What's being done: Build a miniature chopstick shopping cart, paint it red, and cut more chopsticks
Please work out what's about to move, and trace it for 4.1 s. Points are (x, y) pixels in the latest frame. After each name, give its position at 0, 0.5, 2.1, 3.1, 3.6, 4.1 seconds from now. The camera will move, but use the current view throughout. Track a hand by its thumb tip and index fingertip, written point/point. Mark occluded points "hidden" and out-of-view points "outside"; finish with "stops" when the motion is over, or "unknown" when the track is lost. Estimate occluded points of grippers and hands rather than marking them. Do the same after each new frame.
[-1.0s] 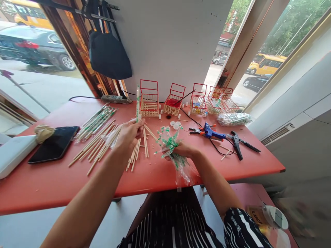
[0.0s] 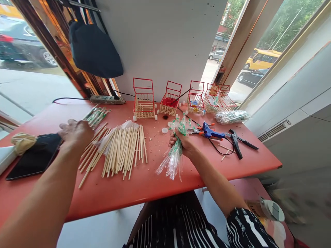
bundle of clear and green plastic wrappers: (175, 145) (175, 138) (155, 133) (158, 141) (160, 141) (155, 139)
right hand: (172, 125)/(173, 136) (166, 126)/(168, 133) (179, 125)/(173, 131) (166, 145)/(166, 153) (160, 157)/(159, 160) (163, 150)/(162, 156)

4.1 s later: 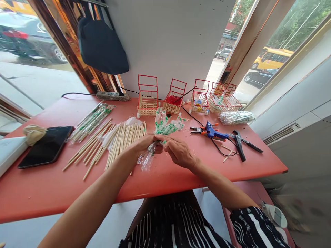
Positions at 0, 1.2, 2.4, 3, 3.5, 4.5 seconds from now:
bundle of clear and green plastic wrappers: (158, 136) (166, 142) (160, 156) (161, 155) (161, 156) (168, 154)
left hand: (168, 140)/(160, 140) (169, 146)/(170, 142) (160, 138)/(153, 143) (163, 137)/(160, 142) (171, 148)/(168, 144) (169, 147)/(163, 146)
right hand: (165, 148)/(164, 154) (168, 139)/(167, 146) (162, 144)/(163, 149) (165, 140)/(166, 145) (161, 141)/(160, 142) (162, 152)/(168, 152)

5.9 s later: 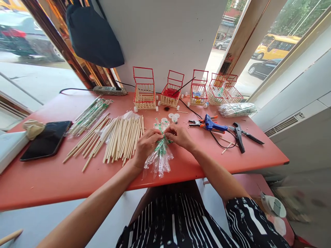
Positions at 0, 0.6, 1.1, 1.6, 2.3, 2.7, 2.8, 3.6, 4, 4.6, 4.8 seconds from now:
bundle of clear and green plastic wrappers: (162, 147) (162, 145) (161, 145) (160, 144) (161, 143) (160, 143) (160, 143) (161, 140) (162, 138) (164, 135) (164, 130)
left hand: (161, 136)/(164, 140) (153, 134)/(155, 130) (141, 150)/(141, 149) (158, 139)/(156, 141) (155, 138)/(160, 137) (155, 140)/(160, 136) (153, 138)/(158, 135) (154, 138)/(152, 143) (148, 143)/(146, 151) (148, 148)/(147, 154) (152, 142)/(150, 148)
right hand: (165, 134)/(164, 135) (162, 135)/(165, 135) (164, 135)/(165, 135) (163, 136)/(164, 135) (163, 136)/(164, 136) (163, 136)/(164, 137) (163, 137)/(164, 137) (164, 133)/(165, 135) (172, 127)/(173, 130) (179, 122)/(180, 125) (176, 117)/(177, 121)

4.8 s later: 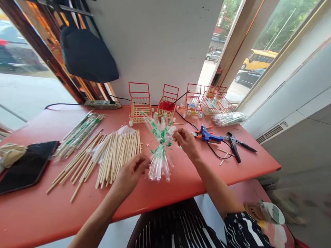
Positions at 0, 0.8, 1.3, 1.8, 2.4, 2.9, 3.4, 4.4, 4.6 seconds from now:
bundle of clear and green plastic wrappers: (161, 145) (231, 72) (214, 93) (211, 98) stops
bare wooden chopstick: hidden hidden hidden hidden hidden (141, 148) (148, 147) (153, 143) (153, 143)
left hand: (150, 160)/(148, 166) (159, 153)/(160, 156) (162, 155)/(162, 160) (163, 159)/(163, 164) (132, 148)/(136, 148) (136, 169)/(142, 168) (131, 162)/(135, 163) (157, 152)/(159, 159) (157, 152)/(159, 159)
right hand: (173, 131)/(174, 135) (235, 89)/(236, 87) (218, 96)/(218, 98) (211, 100)/(212, 104) (213, 98)/(211, 98) (132, 148)/(144, 148) (144, 146)/(150, 148) (147, 142)/(154, 144) (147, 141)/(155, 145)

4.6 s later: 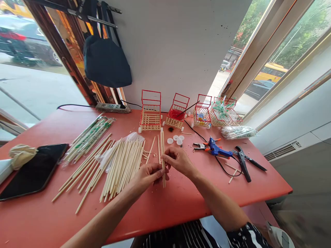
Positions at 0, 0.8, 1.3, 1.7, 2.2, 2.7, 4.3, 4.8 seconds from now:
bare wooden chopstick: (163, 157) (166, 124) (164, 120) (164, 121) (163, 121) (163, 120) (160, 121) (160, 121)
bare wooden chopstick: (162, 157) (151, 143) (151, 144) (152, 144) (152, 144) (131, 139) (144, 128) (145, 127)
left hand: (167, 168)/(167, 173) (160, 151)/(161, 156) (158, 151)/(161, 157) (158, 151)/(160, 157) (158, 151)/(160, 157) (155, 148)/(152, 148) (159, 122)/(160, 123) (164, 123)/(162, 126)
right hand: (158, 156)/(165, 159) (165, 125)/(167, 132) (165, 119)/(166, 125) (164, 120)/(167, 125) (163, 120)/(166, 125) (162, 120)/(165, 128) (169, 150)/(166, 152) (168, 153)/(165, 156)

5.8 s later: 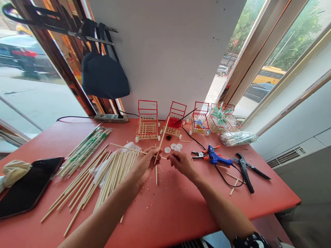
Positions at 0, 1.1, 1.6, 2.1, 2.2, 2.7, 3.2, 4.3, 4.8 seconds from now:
bare wooden chopstick: (162, 140) (166, 153) (167, 153) (170, 155) (168, 155) (165, 157) (167, 159) (155, 164) (157, 165)
bare wooden chopstick: (137, 152) (150, 170) (151, 172) (149, 171) (147, 170) (145, 168) (147, 168) hidden hidden
black cutting pliers: (248, 169) (244, 171) (262, 168) (190, 179) (182, 178) (173, 175) stops
left hand: (161, 149)/(160, 150) (161, 168)/(159, 170) (162, 168)/(161, 170) (161, 168)/(162, 170) (160, 167)/(161, 170) (161, 167)/(157, 169) (162, 168)/(159, 171) (161, 166)/(159, 176) (160, 167)/(153, 181)
right hand: (169, 156)/(167, 161) (242, 176)/(243, 166) (262, 174)/(263, 167) (195, 189)/(191, 182) (186, 189)/(181, 180) (177, 187)/(175, 186) (173, 185)/(171, 186) (172, 179)/(179, 185) (171, 180)/(177, 187)

